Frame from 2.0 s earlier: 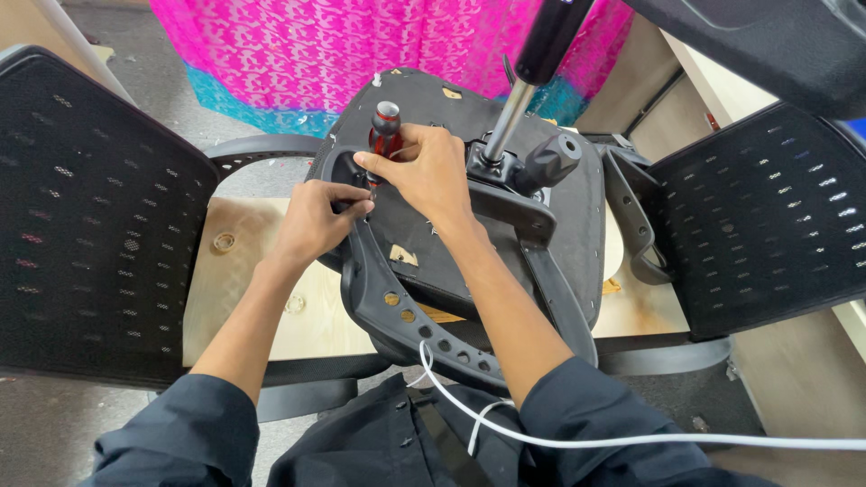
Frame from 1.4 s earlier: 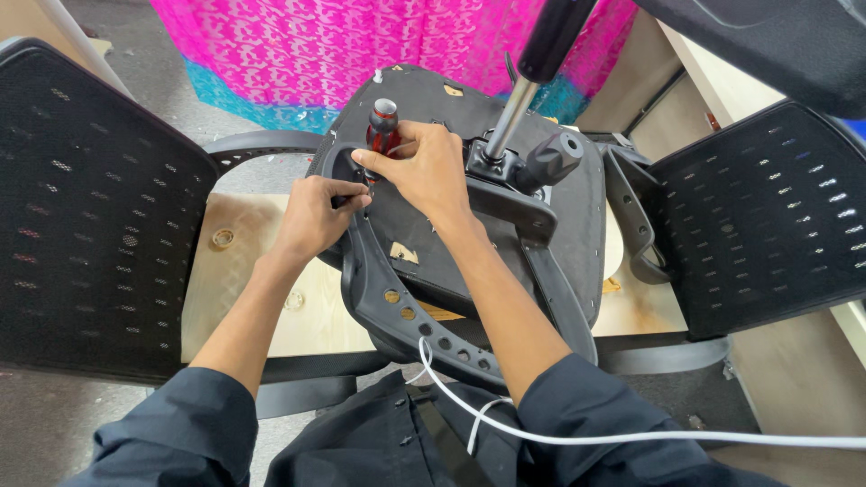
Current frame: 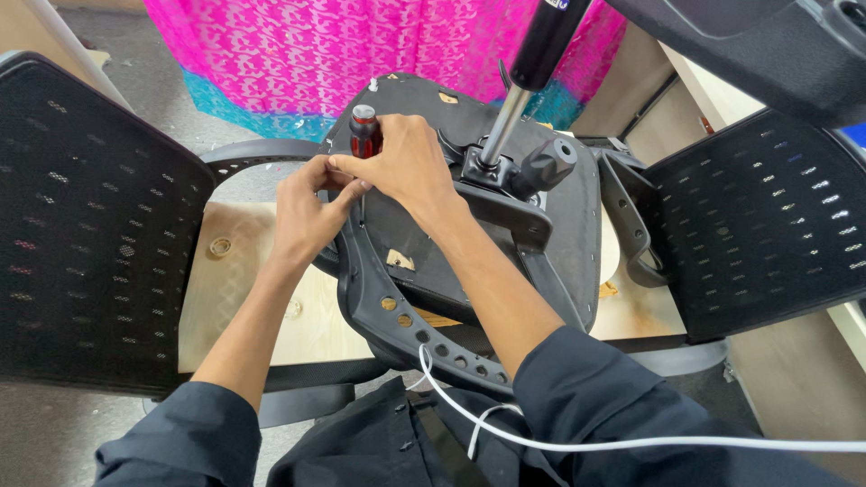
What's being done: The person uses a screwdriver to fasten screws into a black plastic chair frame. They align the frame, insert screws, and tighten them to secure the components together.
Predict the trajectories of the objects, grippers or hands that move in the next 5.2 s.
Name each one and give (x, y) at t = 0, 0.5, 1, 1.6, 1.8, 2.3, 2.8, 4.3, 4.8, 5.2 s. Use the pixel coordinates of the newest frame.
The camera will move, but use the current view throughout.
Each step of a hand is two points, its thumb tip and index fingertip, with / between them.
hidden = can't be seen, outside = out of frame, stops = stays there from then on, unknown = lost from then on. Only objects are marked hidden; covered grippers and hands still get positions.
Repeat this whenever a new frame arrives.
red and black screwdriver: (363, 146) (355, 143) (356, 147) (360, 146) (359, 150) (364, 158) (365, 156) (368, 171) (364, 167) (362, 166)
left hand: (364, 184)/(348, 172) (354, 176)/(346, 165) (369, 182)/(351, 161) (360, 181)/(363, 163) (369, 187)/(350, 160) (366, 189)/(356, 168) (369, 196)/(357, 164) (368, 199)/(355, 177) (356, 195)/(360, 179) (360, 201)/(357, 172)
right hand: (335, 159)/(380, 156) (337, 157)/(350, 135) (330, 168)/(367, 154) (347, 166)/(357, 135) (342, 171)/(363, 145) (344, 181)/(358, 149) (348, 178)/(368, 155) (347, 186)/(387, 172) (355, 191)/(354, 153) (347, 189)/(367, 165)

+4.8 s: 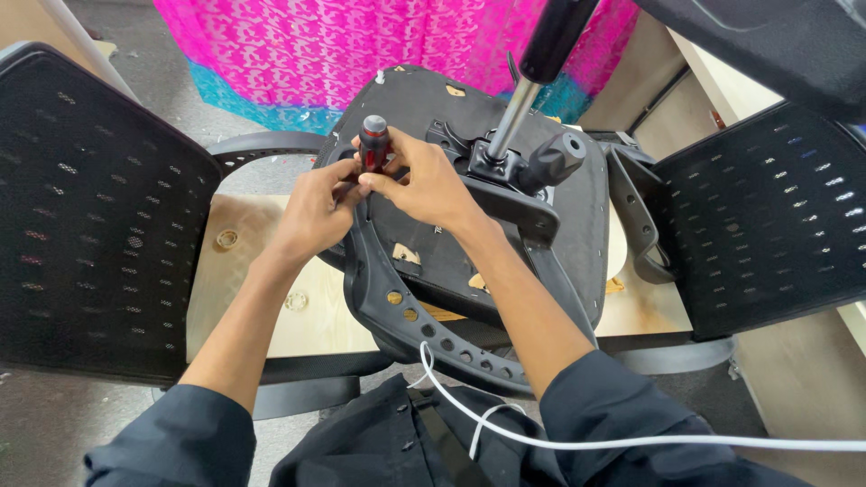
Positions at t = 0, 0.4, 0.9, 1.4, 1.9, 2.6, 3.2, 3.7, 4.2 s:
left hand: (363, 187)/(367, 170) (368, 192)/(364, 163) (365, 188)/(360, 165) (361, 187)/(366, 171) (368, 188)/(360, 166) (354, 189)/(361, 169) (363, 192)/(360, 175) (362, 186)/(370, 164) (379, 190)/(365, 152)
right hand: (363, 182)/(363, 143) (354, 180)/(375, 156) (349, 180)/(387, 166) (352, 177)/(369, 151) (345, 177)/(385, 167) (347, 184)/(366, 153) (342, 183)/(380, 168) (359, 177)/(362, 140) (356, 175)/(385, 158)

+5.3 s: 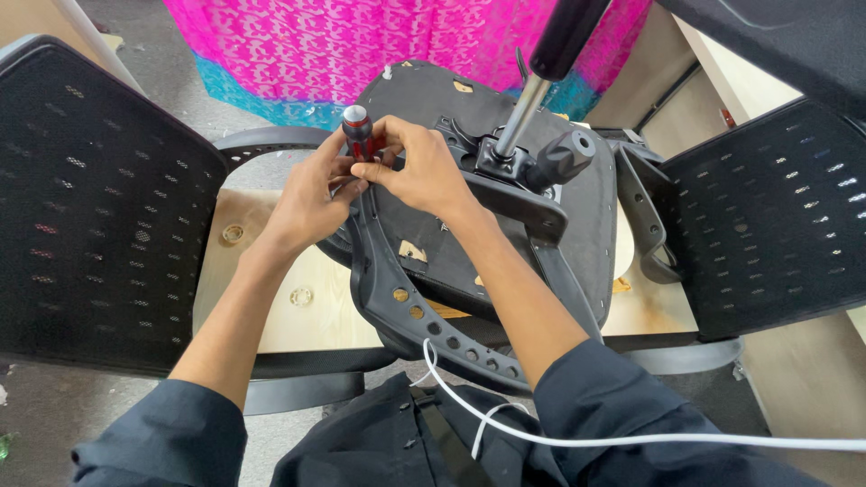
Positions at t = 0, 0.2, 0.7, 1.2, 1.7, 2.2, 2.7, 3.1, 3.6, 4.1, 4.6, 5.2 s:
left hand: (358, 186)/(358, 125) (367, 188)/(352, 139) (358, 181)/(353, 173) (364, 188)/(366, 169) (360, 187)/(370, 142) (372, 183)/(356, 170) (365, 182)/(368, 166) (374, 182)/(356, 160) (368, 181)/(355, 167) (358, 186)/(363, 172) (367, 181)/(376, 170) (375, 184)/(374, 137)
right hand: (355, 172)/(367, 144) (353, 175)/(376, 148) (344, 182)/(379, 162) (349, 172)/(357, 144) (349, 181)/(372, 152) (340, 179)/(382, 157) (353, 172)/(362, 132) (351, 173)/(372, 146) (341, 171)/(378, 152) (339, 177)/(382, 154) (348, 174)/(393, 151) (361, 164)/(374, 130)

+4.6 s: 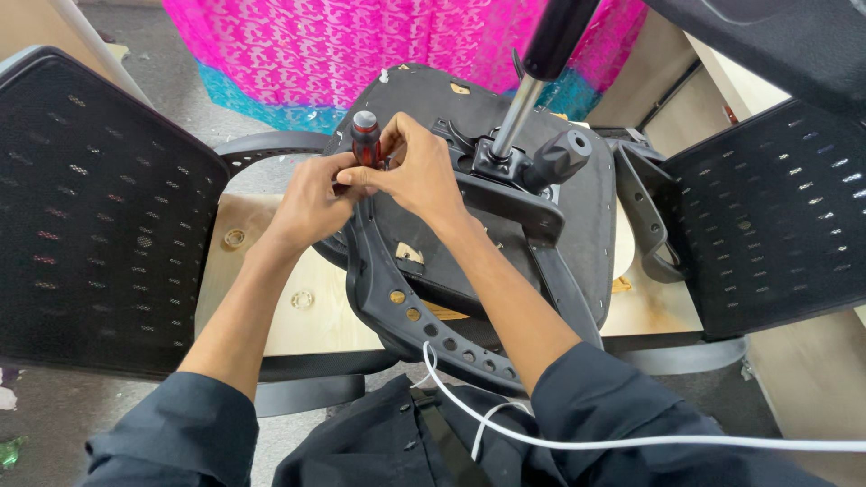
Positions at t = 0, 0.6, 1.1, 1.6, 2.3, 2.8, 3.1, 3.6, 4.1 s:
red and black screwdriver: (367, 153) (367, 146) (365, 149) (391, 159) (523, 203) (521, 227) (521, 226) (513, 225) (492, 254)
small dark screw: hidden hidden hidden hidden hidden (430, 218) (426, 219) (417, 256) (397, 283)
left hand: (362, 185)/(371, 173) (370, 188)/(368, 141) (363, 181)/(365, 167) (377, 184)/(382, 157) (420, 219)/(421, 206) (426, 217)/(424, 211) (423, 210)/(418, 210) (412, 265)/(411, 252) (390, 293)/(385, 280)
right hand: (342, 178)/(387, 154) (356, 168)/(368, 134) (346, 171)/(374, 145) (374, 173)/(402, 155) (532, 192)/(537, 183) (541, 222)/(540, 216) (543, 221)/(541, 216) (546, 218)/(537, 210) (526, 242)/(515, 232)

